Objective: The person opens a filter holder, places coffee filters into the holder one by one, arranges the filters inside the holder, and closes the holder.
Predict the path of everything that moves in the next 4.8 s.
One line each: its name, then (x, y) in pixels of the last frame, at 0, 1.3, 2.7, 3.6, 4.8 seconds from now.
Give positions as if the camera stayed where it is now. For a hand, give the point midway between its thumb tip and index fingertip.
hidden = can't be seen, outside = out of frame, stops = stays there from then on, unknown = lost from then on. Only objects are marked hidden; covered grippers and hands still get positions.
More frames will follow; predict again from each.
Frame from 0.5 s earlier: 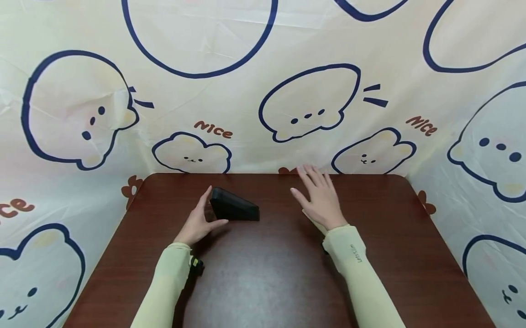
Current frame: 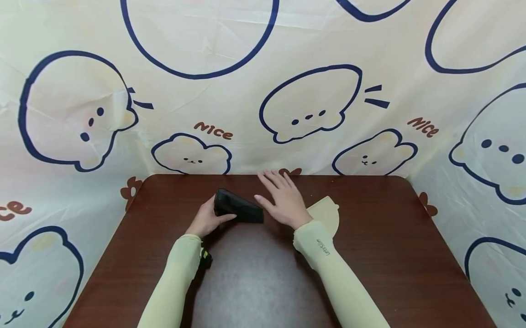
right hand: (252, 184) (219, 200) (233, 194) (271, 196) (282, 200)

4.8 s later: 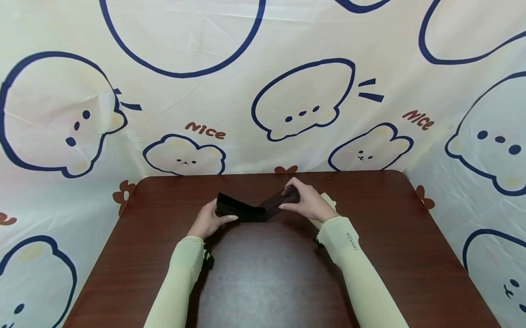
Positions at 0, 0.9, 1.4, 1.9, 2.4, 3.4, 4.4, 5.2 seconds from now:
tan paper coffee filter: (326, 200) (317, 213) (316, 213) (317, 213) (317, 212) (318, 211) (322, 196) (316, 174)
right hand: (278, 199) (319, 202) (319, 205) (320, 206) (320, 205) (320, 200) (325, 187) (321, 168)

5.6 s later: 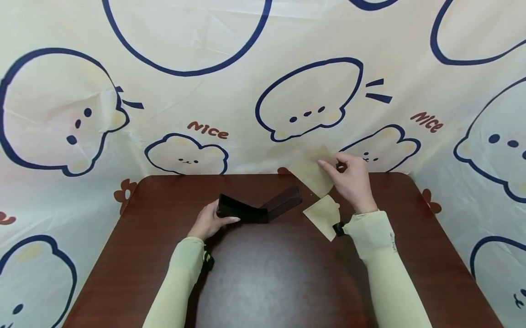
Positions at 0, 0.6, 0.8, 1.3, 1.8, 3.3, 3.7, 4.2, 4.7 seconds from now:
tan paper coffee filter: (313, 172) (291, 168) (283, 169) (263, 177) (249, 183) (238, 196) (238, 199) stops
right hand: (319, 167) (287, 163) (279, 163) (259, 173) (246, 180) (234, 191) (234, 194) (232, 197) (230, 201)

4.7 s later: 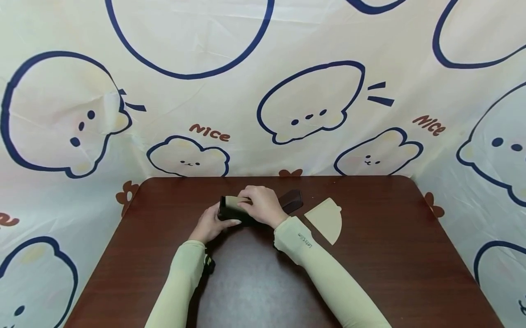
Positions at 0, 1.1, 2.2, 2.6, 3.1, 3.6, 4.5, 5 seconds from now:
right hand: (232, 203) (230, 208) (231, 205) (229, 204) (229, 200) (242, 186) (294, 170) (316, 177)

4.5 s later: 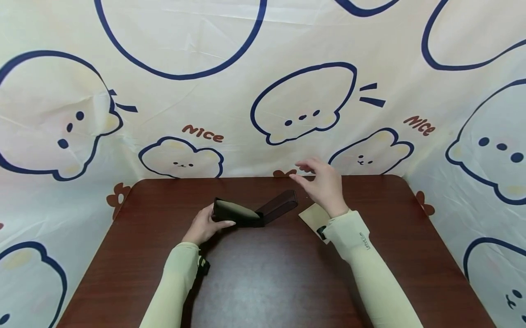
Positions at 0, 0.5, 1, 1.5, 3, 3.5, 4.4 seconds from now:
tan paper coffee filter: (314, 217) (314, 217) (314, 217) (318, 219) (318, 218) (319, 211) (320, 197)
right hand: (288, 170) (310, 177) (315, 198) (316, 204) (318, 199) (319, 196) (322, 185)

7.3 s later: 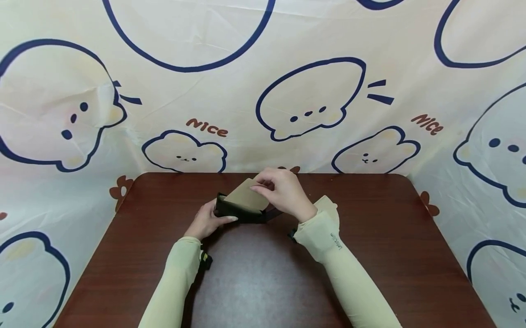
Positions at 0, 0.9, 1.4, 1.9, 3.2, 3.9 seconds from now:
tan paper coffee filter: (247, 197) (242, 201) (233, 201) (230, 200) (236, 200) (240, 201)
right hand: (247, 188) (235, 192) (229, 202) (227, 202) (236, 195) (273, 177)

